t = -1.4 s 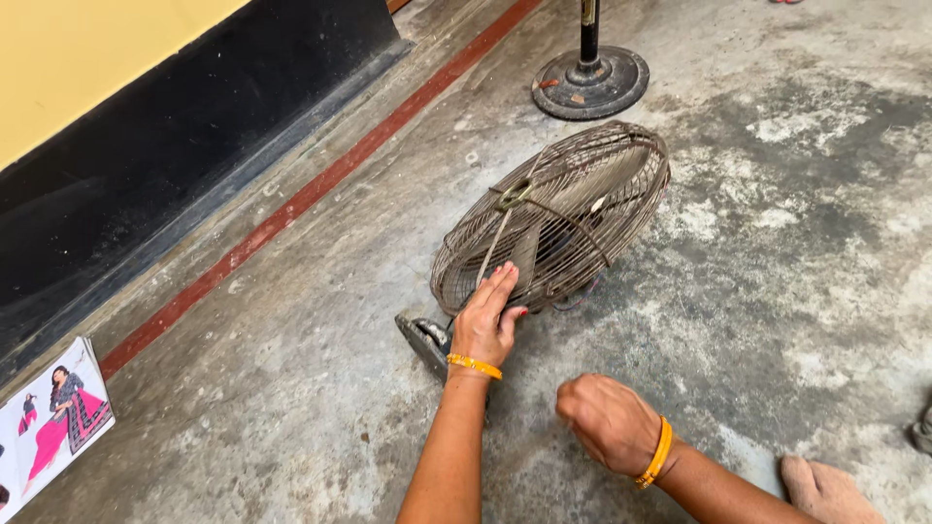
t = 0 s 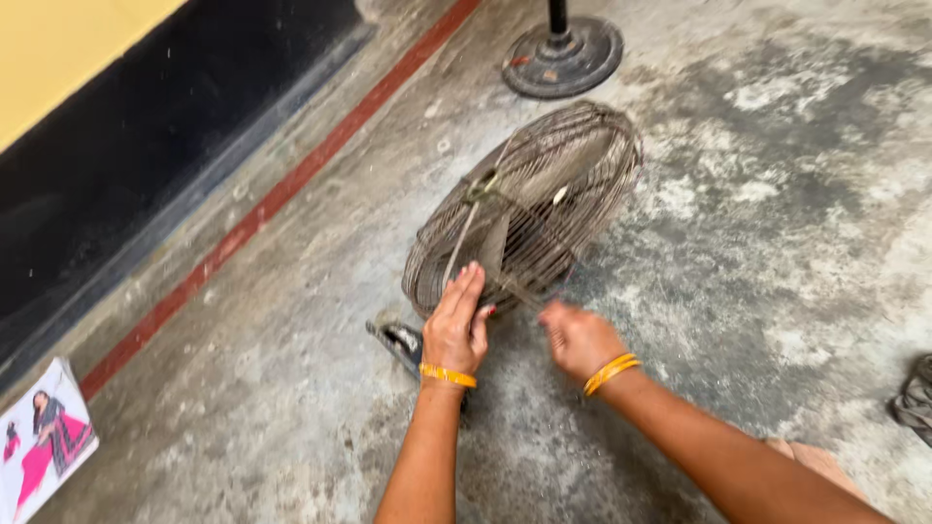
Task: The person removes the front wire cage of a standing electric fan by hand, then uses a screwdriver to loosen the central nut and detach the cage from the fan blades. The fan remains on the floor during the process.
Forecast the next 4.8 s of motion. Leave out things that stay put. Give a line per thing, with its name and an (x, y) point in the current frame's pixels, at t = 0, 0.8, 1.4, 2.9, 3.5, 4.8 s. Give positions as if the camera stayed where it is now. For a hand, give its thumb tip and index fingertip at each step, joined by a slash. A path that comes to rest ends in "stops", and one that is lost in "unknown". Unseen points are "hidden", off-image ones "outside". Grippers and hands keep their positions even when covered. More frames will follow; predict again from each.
metal table fan with wire cage: (521, 213) (529, 213) (524, 210) (541, 237) (539, 253) (512, 223)
green-handled screwdriver: (533, 301) (542, 294) (539, 299) (646, 339) (783, 202) (848, 271)
left hand: (488, 305)/(483, 269) (489, 305)/(484, 267) (488, 306)/(484, 267) (535, 346)/(518, 317) (524, 352)/(518, 342) (464, 284)/(439, 263)
right hand: (546, 329)/(549, 330) (539, 315)/(551, 324) (540, 324)/(551, 328) (626, 334)/(595, 283) (748, 246)/(754, 241) (559, 172)/(619, 153)

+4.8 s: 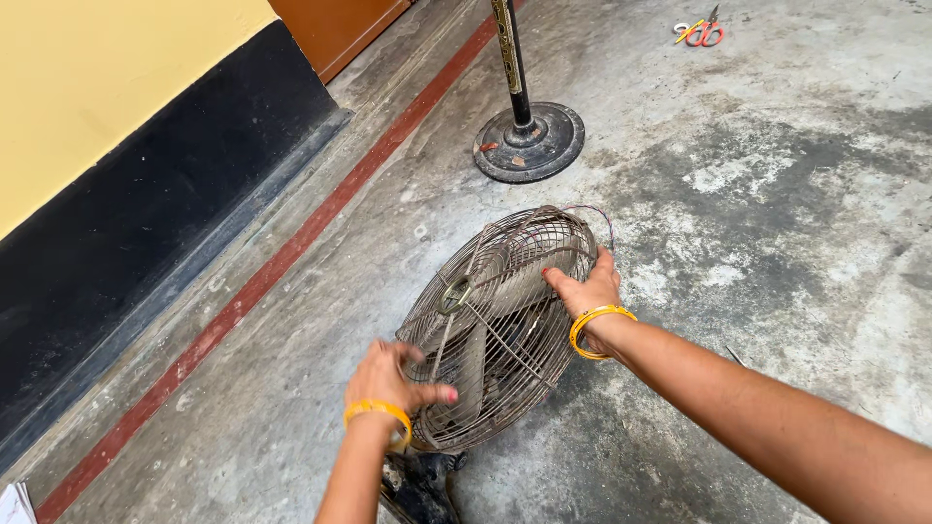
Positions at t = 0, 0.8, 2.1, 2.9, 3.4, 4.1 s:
metal table fan with wire cage: (498, 323) (513, 330) (554, 373) (548, 243) (550, 249) (577, 290)
left hand: (450, 392)/(421, 367) (506, 310)/(477, 292) (421, 340)/(400, 363) (352, 298)/(366, 293) (355, 353)/(378, 317) (600, 218)/(503, 128)
right hand: (544, 271)/(603, 244) (596, 296)/(636, 268) (715, 327)/(697, 341) (783, 204)/(753, 203) (811, 207)/(773, 160) (750, 177)/(741, 147)

